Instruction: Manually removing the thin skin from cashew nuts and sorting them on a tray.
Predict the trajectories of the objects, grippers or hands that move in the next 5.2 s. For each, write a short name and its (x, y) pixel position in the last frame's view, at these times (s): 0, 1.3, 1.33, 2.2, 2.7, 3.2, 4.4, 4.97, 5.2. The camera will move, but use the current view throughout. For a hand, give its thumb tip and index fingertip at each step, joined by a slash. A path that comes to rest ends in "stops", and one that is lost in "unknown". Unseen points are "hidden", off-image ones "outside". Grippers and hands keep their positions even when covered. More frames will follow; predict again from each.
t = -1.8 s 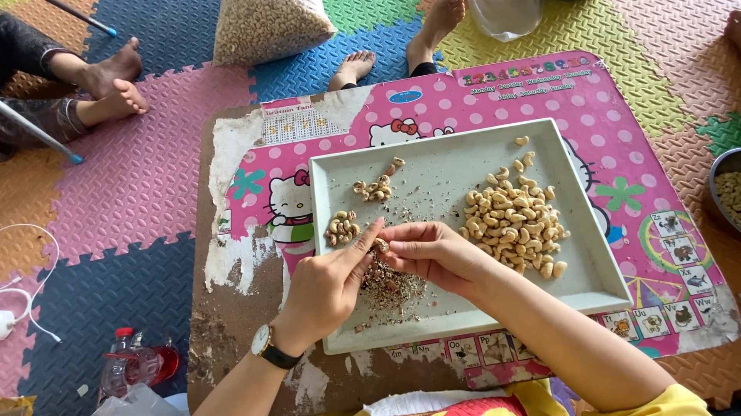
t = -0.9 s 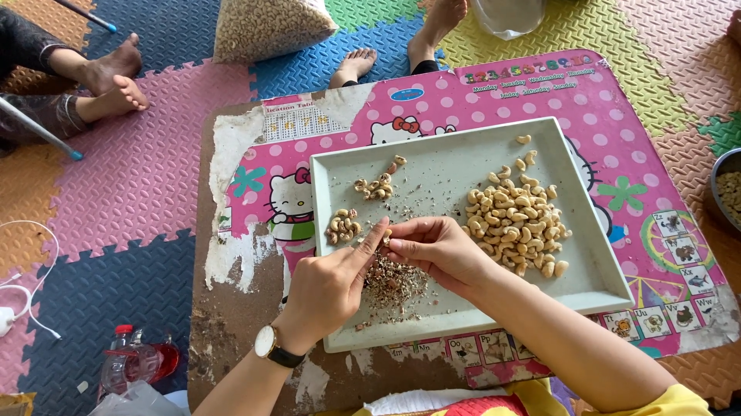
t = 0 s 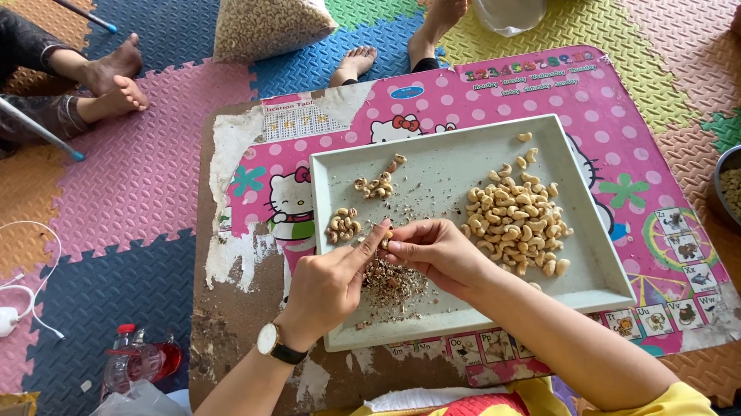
small peeling knife: (377, 250) (377, 252) (377, 252) (377, 253) (376, 251) (377, 255) (379, 254) (371, 247) (361, 243)
left hand: (370, 255)/(392, 223) (371, 256)/(389, 226) (372, 257)/(391, 224) (371, 257)/(391, 227) (367, 254)/(388, 225) (373, 260)/(394, 225) (372, 262)/(394, 233) (367, 254)/(386, 219) (362, 249)/(377, 226)

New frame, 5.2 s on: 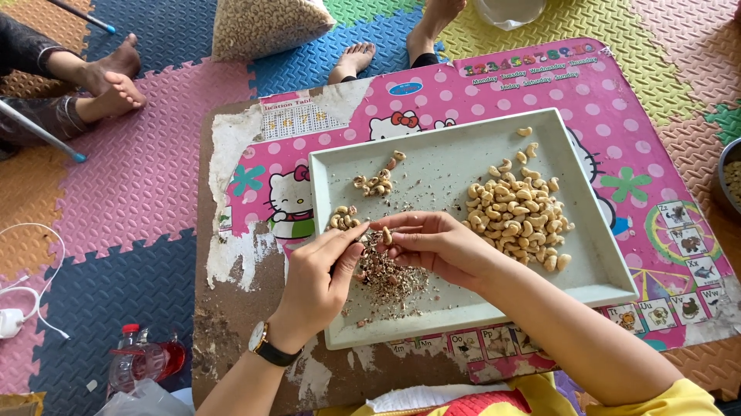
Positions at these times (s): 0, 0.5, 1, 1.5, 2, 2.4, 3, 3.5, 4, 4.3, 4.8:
small peeling knife: (360, 239) (377, 246) (379, 247) (380, 248) (379, 248) (379, 249) (376, 246) (380, 249) stops
left hand: (361, 245)/(376, 222) (371, 254)/(390, 223) (372, 256)/(391, 227) (374, 255)/(395, 222) (371, 253)/(391, 225) (371, 254)/(391, 227) (372, 249)/(394, 219) (367, 254)/(390, 229) (372, 255)/(391, 229) (364, 253)/(390, 232) (371, 255)/(392, 230)

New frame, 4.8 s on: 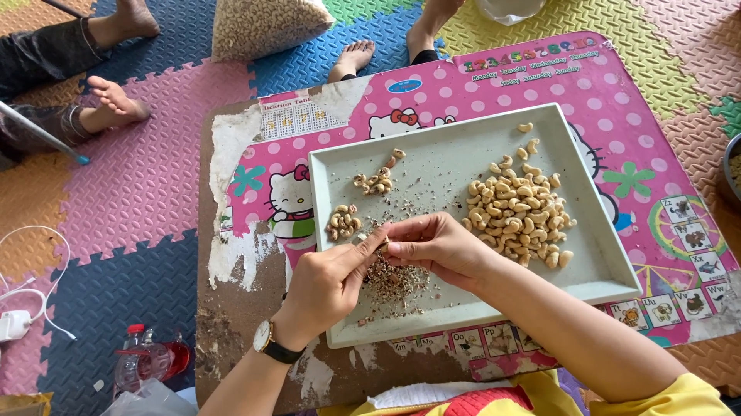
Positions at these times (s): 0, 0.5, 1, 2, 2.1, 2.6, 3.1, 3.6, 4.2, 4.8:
small peeling knife: (379, 251) (376, 252) (379, 252) (377, 253) (377, 253) (377, 251) (371, 250) (368, 247) (359, 249) (348, 249)
cashew nut: (384, 245) (383, 245) (385, 245) (384, 247) (384, 247) (383, 247) (380, 244) (383, 243) (387, 244) (484, 190)
left hand: (370, 255)/(391, 229) (366, 252)/(390, 229) (369, 253)/(390, 231) (367, 255)/(390, 229) (366, 255)/(389, 231) (369, 257)/(390, 233) (367, 254)/(389, 226) (367, 253)/(385, 222) (363, 256)/(375, 216) (355, 253)/(359, 226)
right hand: (393, 248)/(385, 231) (389, 251)/(381, 231) (389, 250)/(382, 231) (394, 248)/(384, 230) (393, 248)/(383, 232) (389, 252)/(383, 231) (389, 251)/(382, 231) (393, 248)/(384, 234) (397, 245)/(385, 232) (497, 202)/(489, 185)

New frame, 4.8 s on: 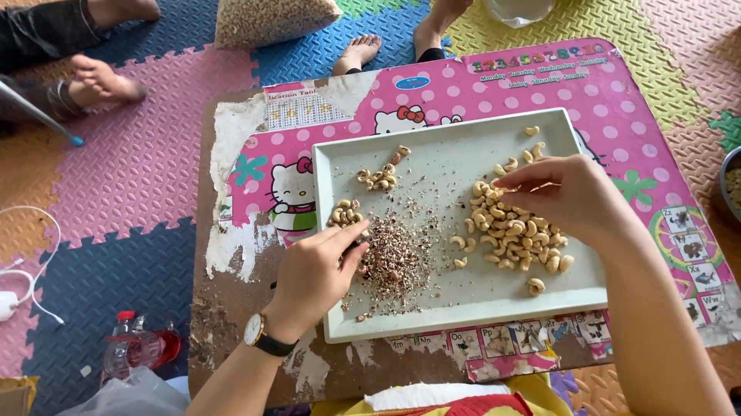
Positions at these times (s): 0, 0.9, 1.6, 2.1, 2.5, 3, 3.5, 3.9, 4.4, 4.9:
small peeling knife: (357, 242) (341, 250) (349, 230) (350, 236) (349, 237) (336, 236) (346, 238) (373, 246) (383, 252) (382, 243)
cashew nut: hidden hidden hidden hidden hidden hidden (368, 230) (392, 228) (395, 229) (389, 230)
left hand: (363, 245)/(368, 219) (356, 244)/(347, 257) (348, 246)/(356, 215) (345, 249)/(357, 223) (349, 247)/(364, 226) (331, 241)/(351, 222) (342, 243)/(361, 220) (369, 253)/(388, 228) (373, 261)/(390, 230) (373, 255)/(387, 219)
right hand: (508, 202)/(501, 184) (375, 233)/(365, 234) (362, 226)/(359, 236) (371, 236)/(369, 231) (388, 228)/(383, 220) (350, 253)/(351, 259) (370, 235)/(367, 234) (402, 221)/(394, 225) (408, 220)/(394, 219) (399, 237)/(389, 221)

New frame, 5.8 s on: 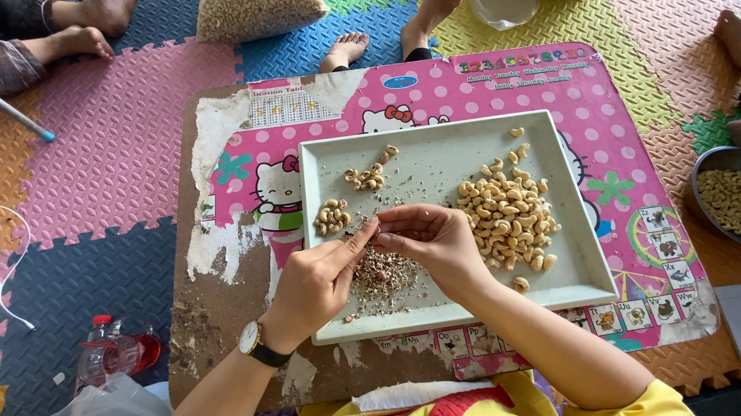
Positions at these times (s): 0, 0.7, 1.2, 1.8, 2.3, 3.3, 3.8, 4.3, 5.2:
right hand: (378, 241)/(381, 218) (377, 241)/(381, 216) (379, 240)/(383, 214) (378, 241)/(382, 216) (391, 242)/(386, 218) (392, 246)/(391, 208) stops

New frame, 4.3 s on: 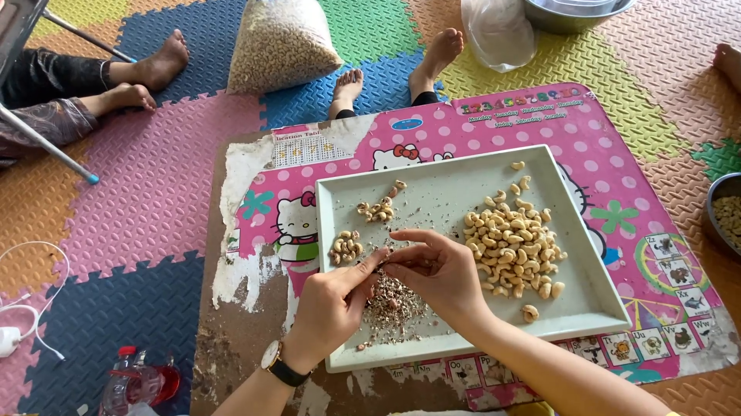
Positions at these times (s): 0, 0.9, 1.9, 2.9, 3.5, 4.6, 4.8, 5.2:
small peeling knife: (377, 269) (377, 269) (339, 265) (337, 271) (362, 278) (373, 267) (370, 270) (376, 267)
cashew nut: (386, 260) (385, 261) (472, 232) hidden hidden hidden hidden hidden
cashew nut: hidden hidden hidden (367, 246) (385, 263) stops
left hand: (368, 285)/(386, 247) (367, 284)/(387, 249) (347, 270)/(342, 277) (347, 278)/(342, 282) (369, 290)/(371, 242) (357, 273)/(375, 242) (362, 282)/(377, 242) (363, 272)/(380, 249)
right hand: (392, 274)/(393, 236) (392, 274)/(389, 234) (482, 235)/(479, 224) (373, 257)/(364, 239) (396, 273)/(383, 253) (385, 271)/(380, 256) (389, 272)/(383, 252) (383, 269)/(382, 256)

